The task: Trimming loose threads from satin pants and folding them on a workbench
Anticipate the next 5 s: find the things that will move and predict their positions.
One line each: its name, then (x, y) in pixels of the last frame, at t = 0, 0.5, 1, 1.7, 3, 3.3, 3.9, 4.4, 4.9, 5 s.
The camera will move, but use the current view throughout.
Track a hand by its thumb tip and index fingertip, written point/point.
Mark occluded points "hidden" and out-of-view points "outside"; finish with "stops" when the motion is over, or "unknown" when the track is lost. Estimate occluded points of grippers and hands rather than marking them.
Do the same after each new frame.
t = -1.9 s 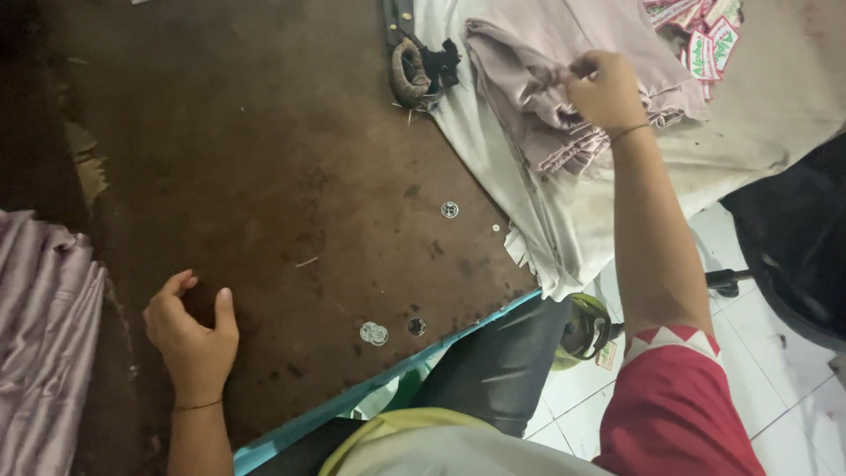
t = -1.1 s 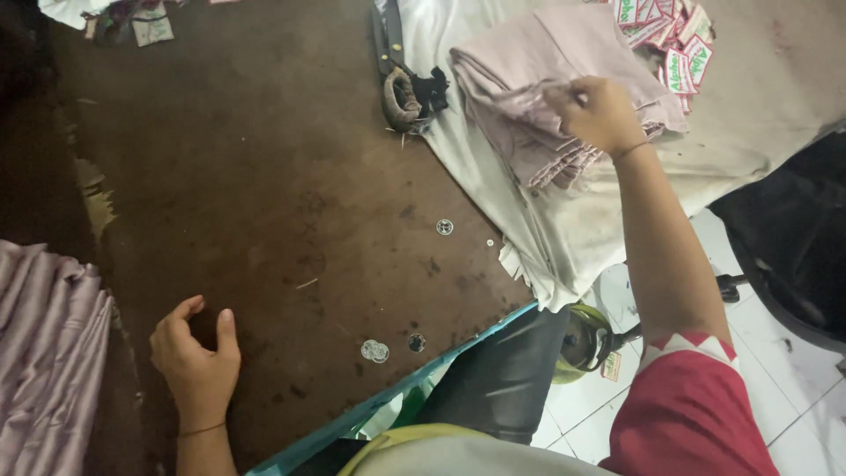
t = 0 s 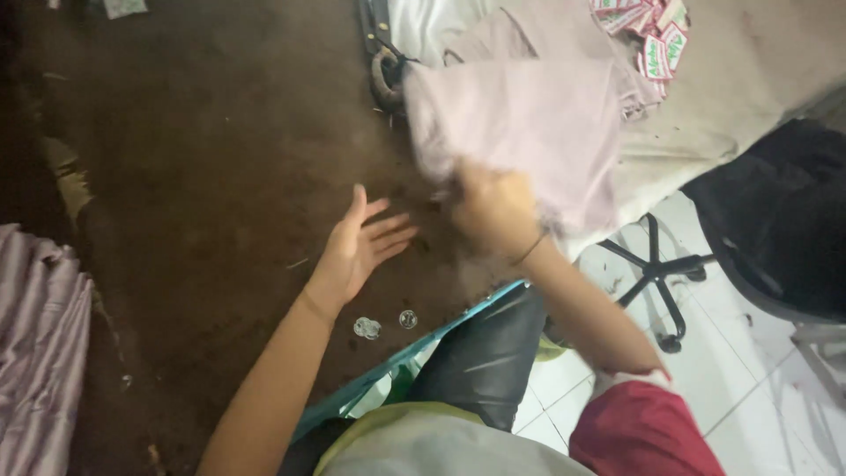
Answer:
folded mauve satin pants: (518, 139) (463, 207) (250, 215) (234, 219) (282, 207) (281, 207) (297, 197) (295, 197) (286, 199) (281, 200)
small black thread snips: hidden hidden (418, 133) (354, 162) (365, 163) (370, 120) (330, 174) (329, 172) (304, 168) (308, 163)
left hand: (358, 188)/(386, 203) (385, 209)/(380, 186) (147, 251)/(108, 234) (141, 282)/(111, 241) (205, 219)/(199, 215) (232, 182)/(228, 166) (267, 151)/(262, 147) (278, 154)/(273, 147) (230, 134)/(234, 134) (208, 135)/(215, 136)
right hand: (461, 190)/(458, 170) (527, 170)/(563, 162) (401, 143)/(403, 137) (338, 176)/(362, 172) (352, 176)/(340, 170) (357, 119)/(352, 99) (327, 188)/(311, 164) (325, 187)/(308, 163) (299, 176)/(290, 148) (299, 173)/(291, 147)

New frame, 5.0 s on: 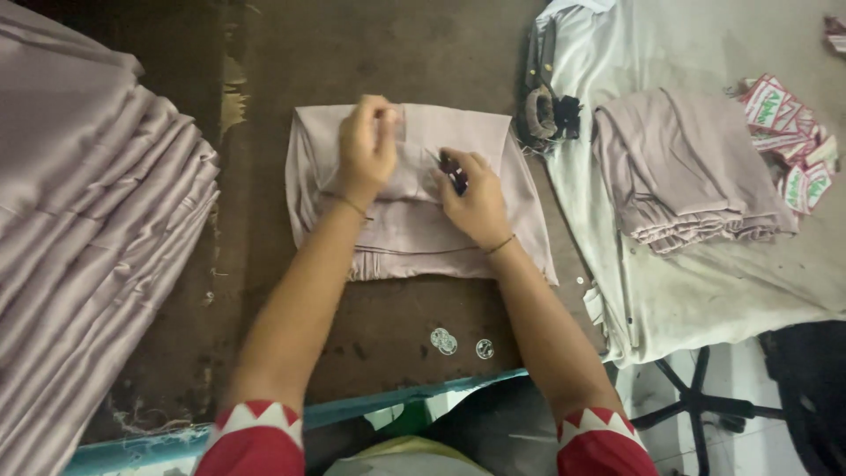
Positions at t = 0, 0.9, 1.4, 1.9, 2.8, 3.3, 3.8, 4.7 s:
folded mauve satin pants: (415, 194) (419, 194) (411, 192) (409, 192) (409, 220) (424, 195) (417, 210) (417, 192)
small black thread snips: (451, 171) (512, 173) (503, 158) (511, 155) (512, 161) (512, 165) (478, 230) (490, 223)
left hand: (387, 112)/(391, 115) (428, 207)/(442, 173) (430, 151)/(430, 121) (430, 156)/(427, 124) (546, 289)/(550, 291) (429, 259)/(424, 234) (420, 260)/(420, 239) (418, 198)/(422, 203)
right hand: (438, 176)/(443, 150) (488, 188)/(496, 170) (495, 157)/(499, 160) (501, 153)/(504, 154) (482, 173)/(486, 179) (494, 163)/(499, 169) (475, 243)/(470, 227) (472, 218)/(454, 218)

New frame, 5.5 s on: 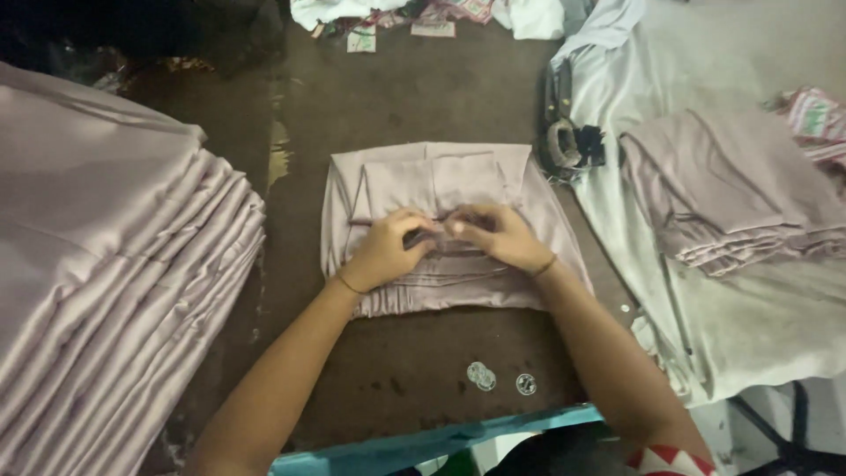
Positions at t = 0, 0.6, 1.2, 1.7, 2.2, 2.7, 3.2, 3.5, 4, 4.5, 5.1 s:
small black thread snips: (471, 222) (479, 226) (476, 229) (474, 235) (465, 242) (464, 243) (471, 244) (471, 246) stops
right hand: (452, 226)/(451, 228) (473, 218)/(460, 231) (460, 241)/(464, 221) (461, 245)/(460, 227) (458, 253)/(460, 237) (456, 251)/(459, 237) (459, 252)/(457, 241) (459, 256)/(457, 244) (459, 255)/(458, 251) (460, 260)/(458, 250) (457, 261)/(456, 249)

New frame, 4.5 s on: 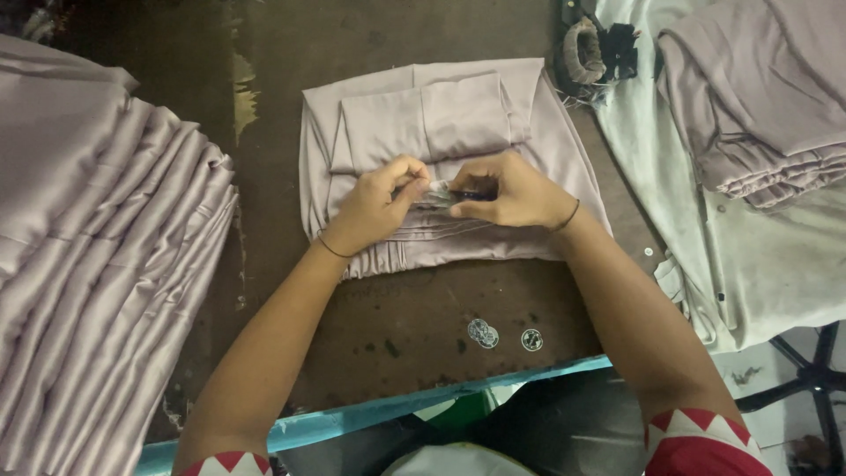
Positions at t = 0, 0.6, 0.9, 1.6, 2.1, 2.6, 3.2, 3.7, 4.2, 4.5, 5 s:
small black thread snips: (464, 193) (461, 196) (458, 195) (459, 182) (459, 183) (470, 183) (558, 128) (592, 117) (547, 181) (545, 176) (537, 120)
left hand: (424, 184)/(427, 182) (420, 178)/(422, 170) (420, 180)/(422, 172) (426, 207)/(427, 187) (427, 205)/(430, 194) (411, 177)/(414, 171) (302, 195)/(304, 206) (230, 383)/(189, 449) (373, 245)/(363, 211) (370, 215)/(363, 208) (362, 132)/(359, 124)
right hand: (453, 209)/(451, 196) (450, 210)/(448, 195) (450, 208)/(447, 198) (457, 193)/(453, 185) (456, 197)/(454, 184) (457, 198)/(453, 181) (565, 102)/(555, 111) (612, 71)/(574, 87) (524, 220)/(524, 192) (529, 203)/(522, 195) (517, 122)/(524, 110)

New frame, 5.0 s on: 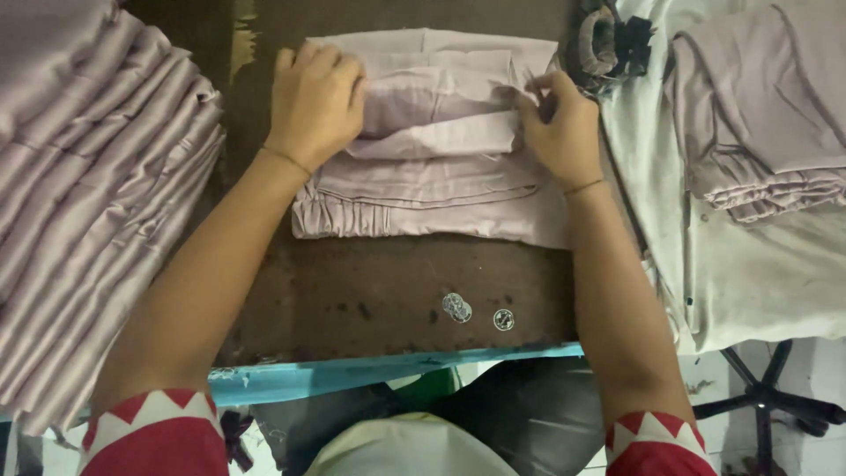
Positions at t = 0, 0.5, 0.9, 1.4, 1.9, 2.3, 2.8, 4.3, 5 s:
small black thread snips: (542, 102) (547, 125) (537, 158) (511, 153) (521, 143) (531, 139) (544, 111) (536, 145) (521, 132)
left hand: (363, 88)/(361, 78) (419, 185)/(410, 144) (389, 174)/(388, 155) (342, 159)/(339, 163) (351, 144)/(341, 104) (324, 158)/(326, 139) (320, 117)/(321, 73) (362, 152)/(362, 147) (398, 203)/(393, 193)
right hand: (522, 102)/(530, 90) (514, 133)/(520, 126) (514, 182)/(513, 167) (491, 169)/(484, 152) (509, 159)/(488, 125) (515, 155)/(508, 129) (529, 107)/(534, 57) (516, 165)/(509, 157) (490, 149)/(493, 133)

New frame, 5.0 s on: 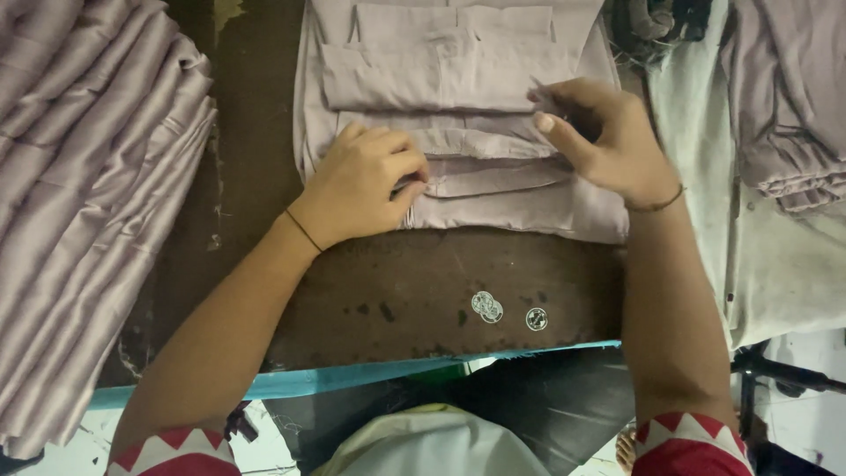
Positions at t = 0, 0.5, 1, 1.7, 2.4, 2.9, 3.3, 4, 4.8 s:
small black thread snips: (568, 111) (478, 169) (466, 176) (464, 171) (488, 148) (482, 146) (481, 162) (461, 170) (454, 170)
left hand: (421, 190)/(416, 179) (416, 178)/(412, 171) (423, 170)/(418, 166) (422, 163)/(411, 165) (344, 110)/(320, 155) (422, 181)/(418, 179) (417, 167)/(414, 163) (423, 161)/(417, 157) (422, 161)/(415, 159)
right hand: (532, 131)/(533, 110) (465, 192)/(461, 164) (443, 194)/(445, 172) (445, 189)/(447, 165) (467, 161)/(470, 143) (467, 156)/(474, 138) (465, 178)/(461, 155) (445, 186)/(443, 168) (440, 186)/(440, 173)

